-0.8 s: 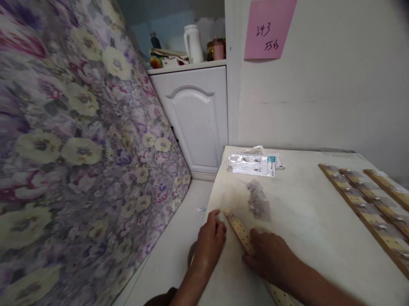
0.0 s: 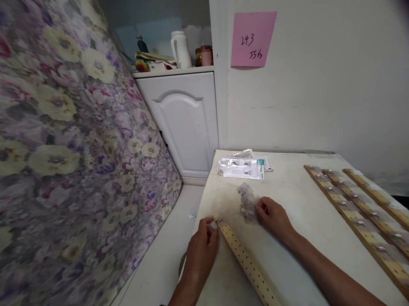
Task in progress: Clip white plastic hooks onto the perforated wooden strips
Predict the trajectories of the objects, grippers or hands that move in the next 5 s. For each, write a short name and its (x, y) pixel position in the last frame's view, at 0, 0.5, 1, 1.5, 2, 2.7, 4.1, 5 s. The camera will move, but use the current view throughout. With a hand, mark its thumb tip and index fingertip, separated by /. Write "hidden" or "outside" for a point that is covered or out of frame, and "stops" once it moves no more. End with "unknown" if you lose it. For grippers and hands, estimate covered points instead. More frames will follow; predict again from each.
perforated wooden strip: (248, 263) (248, 263) (248, 263) (248, 263) (248, 263) (248, 263) (248, 263) (254, 279)
translucent plastic hook: (251, 212) (248, 215) (232, 233) (232, 234) (232, 235) (233, 236) (232, 238) (229, 215)
left hand: (214, 231)/(215, 223) (214, 234)/(217, 232) (220, 247)/(222, 246) (225, 248)/(228, 250) (226, 250)/(228, 254) (227, 250)/(229, 255) (227, 250)/(228, 255) (222, 256)/(226, 259)
right hand: (258, 207)/(261, 213) (252, 209)/(255, 213) (240, 229)/(238, 227) (240, 235)/(237, 229) (241, 237)/(236, 230) (241, 236)/(236, 229) (239, 236)/(236, 231) outside/(268, 291)

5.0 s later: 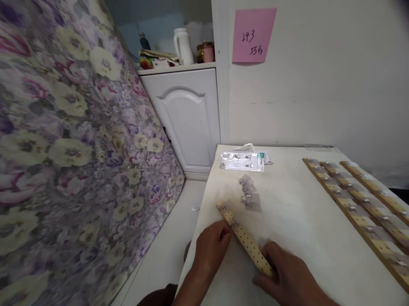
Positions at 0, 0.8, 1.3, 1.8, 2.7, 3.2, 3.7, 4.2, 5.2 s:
perforated wooden strip: (253, 251) (245, 234) (249, 240) stops
translucent plastic hook: hidden (252, 205) (253, 202) (255, 203) (240, 223) (240, 225) (242, 225) (240, 218) (239, 214)
left hand: (225, 236)/(228, 238) (227, 236)/(228, 238) (227, 236)/(228, 238) (229, 230)/(231, 237) (234, 225)/(235, 232) (237, 229)/(238, 236) (239, 232)/(242, 232) (240, 230)/(236, 225) (237, 224)/(235, 228)
right hand: (260, 277)/(266, 264) (248, 243)/(251, 236) (259, 208)/(258, 202) (267, 207)/(264, 208) (256, 234)/(243, 228) (257, 229)/(246, 226) (248, 223)/(248, 219) (247, 217)/(245, 213) (248, 214)/(244, 208)

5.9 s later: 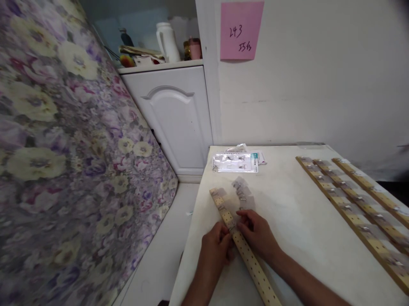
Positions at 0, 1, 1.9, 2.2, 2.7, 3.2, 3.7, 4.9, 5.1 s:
translucent plastic hook: hidden (247, 203) (247, 203) (248, 205) (250, 210) (255, 225) (250, 251) (248, 253) (248, 254)
left hand: (231, 234)/(229, 238) (233, 234)/(228, 235) (235, 236)/(229, 239) (233, 238)/(229, 241) (232, 247)/(231, 249) (234, 257)/(234, 257) (240, 267)/(242, 267) (242, 260)/(245, 263) (243, 260)/(245, 263)
right hand: (241, 224)/(237, 214) (240, 223)/(237, 216) (255, 215)/(252, 213) (257, 212)/(255, 205) (254, 218)/(256, 210) (263, 230)/(262, 218) (257, 252)/(253, 238) (253, 248)/(250, 238) (253, 248)/(250, 238)

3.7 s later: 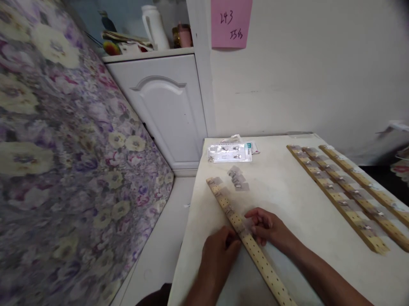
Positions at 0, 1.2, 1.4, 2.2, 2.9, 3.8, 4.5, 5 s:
perforated wooden strip: (246, 238) (246, 238) (246, 238) (246, 238) (246, 238) (240, 233) (236, 223) (236, 223)
translucent plastic hook: (245, 227) (243, 227) (242, 227) (243, 227) (227, 199) stops
left hand: (236, 243)/(238, 244) (238, 237)/(240, 240) (238, 238)/(240, 240) (238, 237)/(239, 242) (232, 241)/(235, 245) (220, 238)/(220, 242) (221, 235)/(222, 241) (224, 234)/(225, 239)
right hand: (251, 230)/(247, 219) (248, 227)/(244, 219) (247, 226)/(244, 219) (245, 226)/(245, 219) (260, 238)/(259, 231) (249, 245)/(250, 238) (249, 195)/(249, 190) (248, 190)/(249, 189)

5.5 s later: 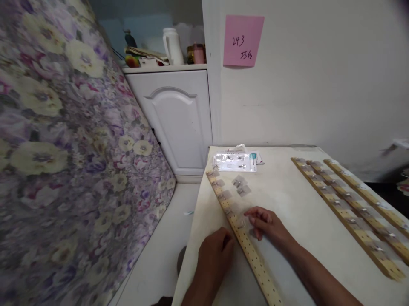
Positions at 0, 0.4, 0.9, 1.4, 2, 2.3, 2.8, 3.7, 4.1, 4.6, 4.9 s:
translucent plastic hook: (242, 218) (239, 224) stops
translucent plastic hook: (243, 190) (243, 190) (243, 190) (243, 190) (243, 190) (243, 190) (243, 190) (242, 189) (242, 189) (245, 191) (256, 212)
left hand: (230, 243)/(233, 245) (233, 237)/(236, 238) (233, 233)/(237, 236) (234, 234)/(237, 237) (234, 233)/(237, 238) (235, 233)/(238, 238) (235, 234)/(237, 239) (232, 239)/(234, 246) (233, 240)/(237, 243) (232, 241)/(235, 246) (232, 250)/(235, 255)
right hand: (249, 218)/(246, 217) (243, 222)/(241, 221) (243, 223)/(242, 218) (244, 224)/(243, 219) (244, 225)/(243, 220) (244, 225)/(243, 220) (245, 224)/(242, 219) (249, 191)/(248, 187) (249, 191)/(246, 185) (253, 191)/(252, 193) (265, 211)/(265, 216)

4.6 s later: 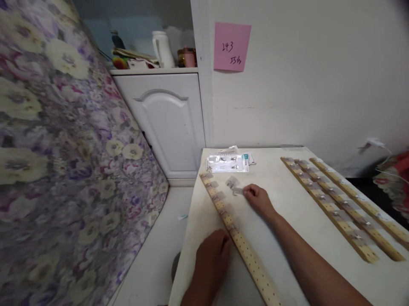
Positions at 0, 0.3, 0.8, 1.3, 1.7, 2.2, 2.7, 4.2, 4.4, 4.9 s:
translucent plastic hook: (238, 191) (249, 211) (251, 247) (249, 249) (249, 249) (249, 250) (248, 249) (248, 247) stops
left hand: (227, 242)/(230, 247) (227, 250)/(230, 255) (240, 264)/(241, 266) (241, 262)/(245, 264) (243, 261)/(245, 264) (242, 261)/(244, 265) (243, 261)/(244, 266) (240, 264)/(242, 266) stops
right hand: (245, 191)/(245, 194) (257, 210)/(257, 215) (253, 243)/(253, 245) (252, 242)/(250, 243) (252, 242)/(251, 244) (253, 243)/(251, 245) (253, 243)/(249, 241) (252, 235)/(253, 233) (256, 209)/(254, 210) (240, 183)/(240, 184)

